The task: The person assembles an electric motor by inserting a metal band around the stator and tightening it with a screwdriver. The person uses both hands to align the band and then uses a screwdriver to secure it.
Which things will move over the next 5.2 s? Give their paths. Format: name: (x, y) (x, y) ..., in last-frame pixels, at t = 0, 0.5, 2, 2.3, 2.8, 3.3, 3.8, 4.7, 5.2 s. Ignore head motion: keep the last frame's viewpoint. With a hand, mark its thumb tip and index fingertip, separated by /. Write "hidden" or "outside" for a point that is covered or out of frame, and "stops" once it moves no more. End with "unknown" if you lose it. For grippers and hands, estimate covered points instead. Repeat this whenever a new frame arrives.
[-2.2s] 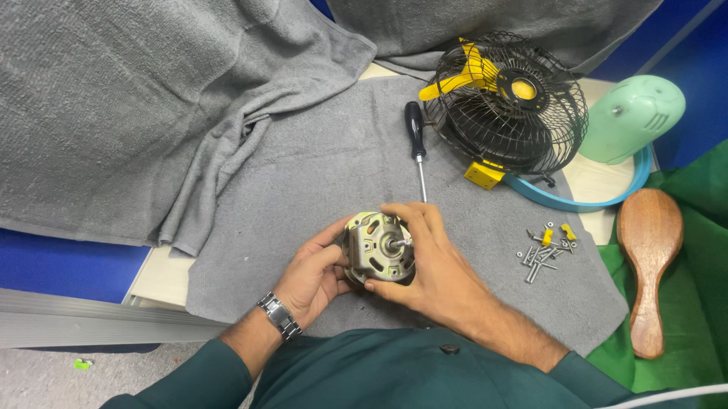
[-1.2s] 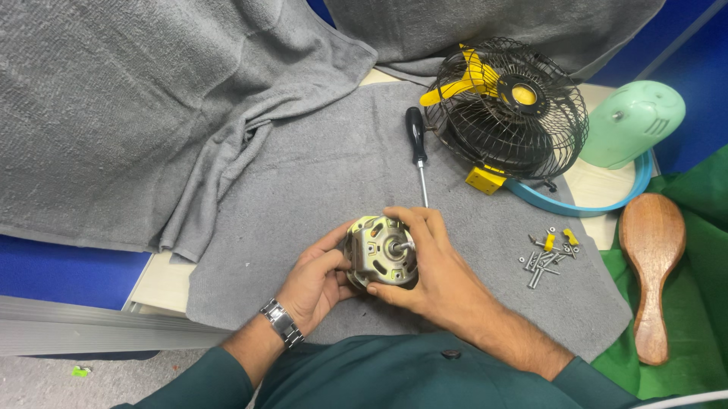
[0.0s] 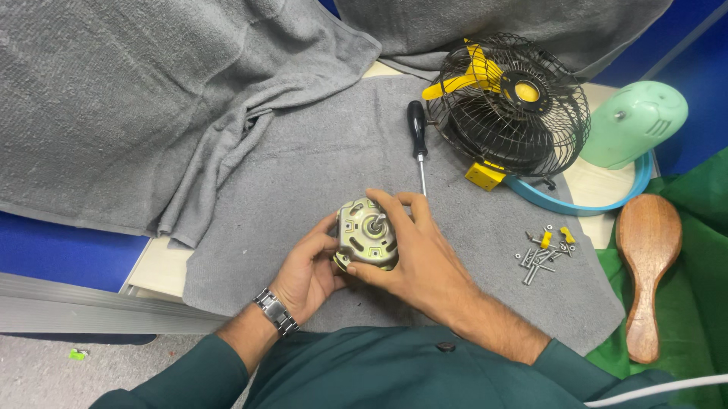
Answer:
right hand: (350, 273)/(373, 191) (349, 275)/(374, 195) (361, 274)/(380, 194) (400, 281)/(378, 202) (396, 276)/(386, 197) (393, 279)/(373, 203) (377, 279)/(370, 198) (375, 274)/(386, 196) (365, 273)/(382, 193)

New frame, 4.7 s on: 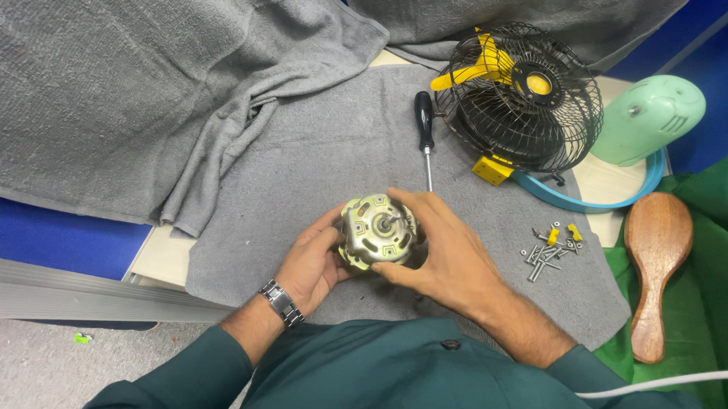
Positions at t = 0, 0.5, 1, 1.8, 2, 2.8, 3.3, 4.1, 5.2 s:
metal electric motor: (378, 232) (379, 229) (376, 229) (367, 236) (383, 232) (393, 239) (414, 223) (413, 222) (388, 234)
left hand: (336, 233)/(354, 205) (337, 232)/(352, 206) (337, 227)/(354, 206) (355, 232)/(349, 200) (369, 231)/(356, 189) (387, 224)/(387, 216) (405, 227)/(400, 219) (394, 207)/(401, 209) (376, 216)/(390, 222)
right hand: (380, 269)/(392, 189) (369, 267)/(388, 187) (367, 267)/(385, 187) (406, 221)/(404, 199) (416, 221)/(386, 220) (411, 231)/(391, 226) (440, 218)/(415, 224) (429, 221)/(407, 224) (517, 272)/(516, 260)

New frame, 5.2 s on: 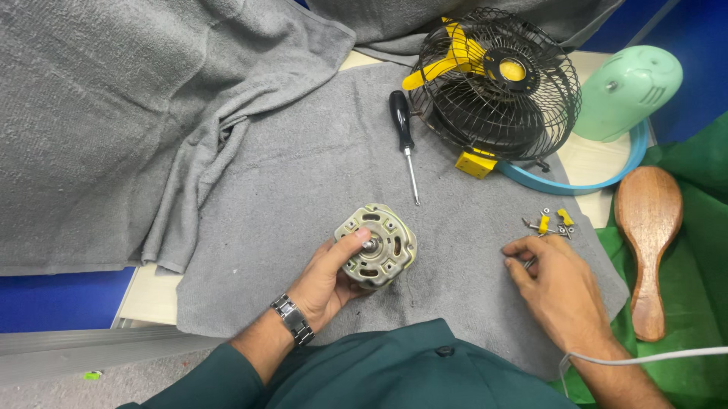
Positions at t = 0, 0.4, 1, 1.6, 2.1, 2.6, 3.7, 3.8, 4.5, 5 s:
long silver bolt: hidden hidden hidden hidden (423, 240) (415, 244) (409, 247) stops
right hand: (510, 265)/(509, 253) (519, 268)/(525, 257) (520, 272)/(522, 256) (516, 261)/(521, 257) (439, 245)/(431, 243) (428, 249)/(422, 247) (409, 247)/(402, 239) (411, 248)/(403, 242) (409, 250)/(403, 253) (411, 246)/(401, 252)

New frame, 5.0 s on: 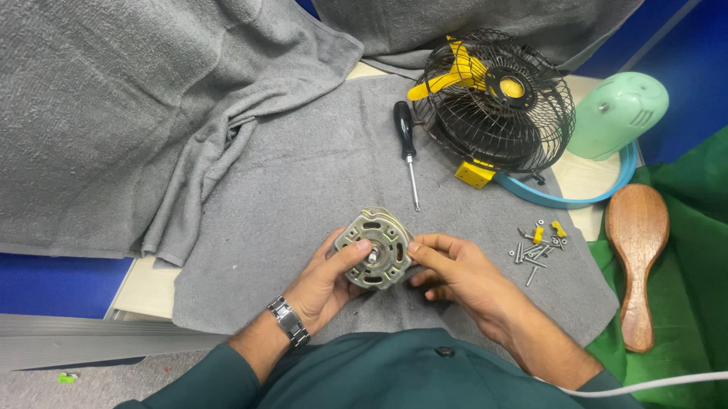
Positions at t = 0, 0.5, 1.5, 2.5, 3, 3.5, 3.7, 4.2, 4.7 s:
metal electric motor: (373, 249) (371, 250) (373, 249) (394, 236) (395, 233) (395, 234) (391, 234) (407, 232) (422, 212)
long silver bolt: (408, 248) (407, 252) (410, 248) (432, 232) (431, 231) (430, 232) (426, 229) hidden hidden
left hand: (362, 241)/(370, 227) (358, 241)/(375, 228) (361, 241)/(373, 227) (390, 274)/(380, 205) (374, 266)/(393, 214) (368, 263)/(397, 221) (371, 265)/(392, 220) (364, 256)/(412, 211) (387, 218)/(415, 184)
right hand: (412, 248)/(401, 254) (409, 248)/(402, 258) (411, 247)/(408, 246) (438, 240)/(433, 219) (440, 237)/(432, 227) (437, 231)/(432, 223) (434, 230)/(427, 225) (444, 229)/(434, 234) (455, 225)/(444, 235)

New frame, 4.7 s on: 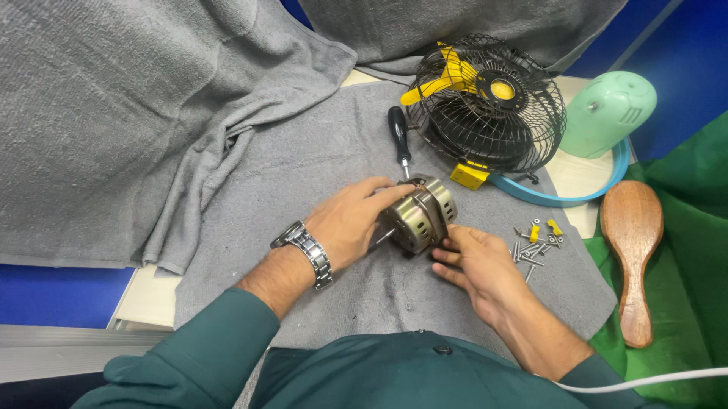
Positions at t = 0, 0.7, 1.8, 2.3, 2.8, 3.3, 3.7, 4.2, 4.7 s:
metal electric motor: (419, 214) (409, 199) (392, 183) (391, 185) (391, 188) (393, 188) stops
long silver bolt: hidden (426, 223) (397, 197) (396, 202) (396, 206) (397, 206) (397, 207) (409, 212) (407, 208)
small silver nut: (508, 251) (508, 251) (508, 251) (508, 251) (506, 249) (505, 247) (436, 212) (424, 210) (421, 208)
left hand: (384, 221)/(409, 187) (411, 254)/(408, 226) (399, 207)/(378, 197) (396, 213)/(377, 206) (395, 215)/(378, 209) (394, 216)/(379, 208) (395, 217)/(380, 209) (411, 223)/(392, 219) (407, 221)/(389, 215)
right hand: (451, 226)/(441, 236) (436, 213)/(433, 218) (422, 206)/(412, 197) (418, 217)/(409, 205) (472, 248)/(464, 241) (506, 258)/(510, 249) (436, 222)/(434, 214) (428, 215)/(432, 203) (423, 210)/(428, 209)

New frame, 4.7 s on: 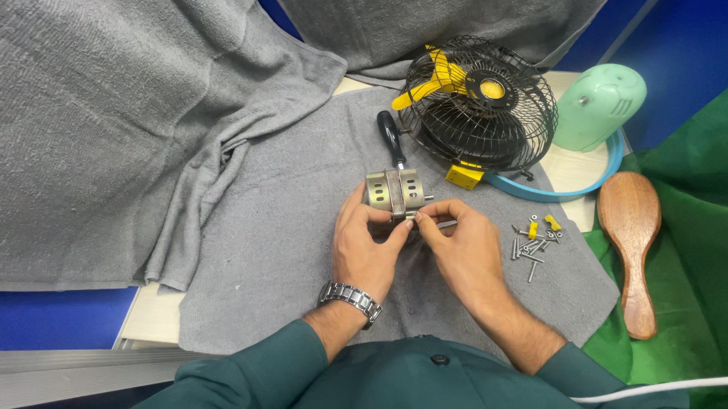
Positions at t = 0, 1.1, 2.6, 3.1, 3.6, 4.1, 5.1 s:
right hand: (421, 215)/(426, 214) (419, 219)/(425, 212) (418, 218)/(422, 206) (418, 207)/(430, 199) (418, 208)/(429, 200) stops

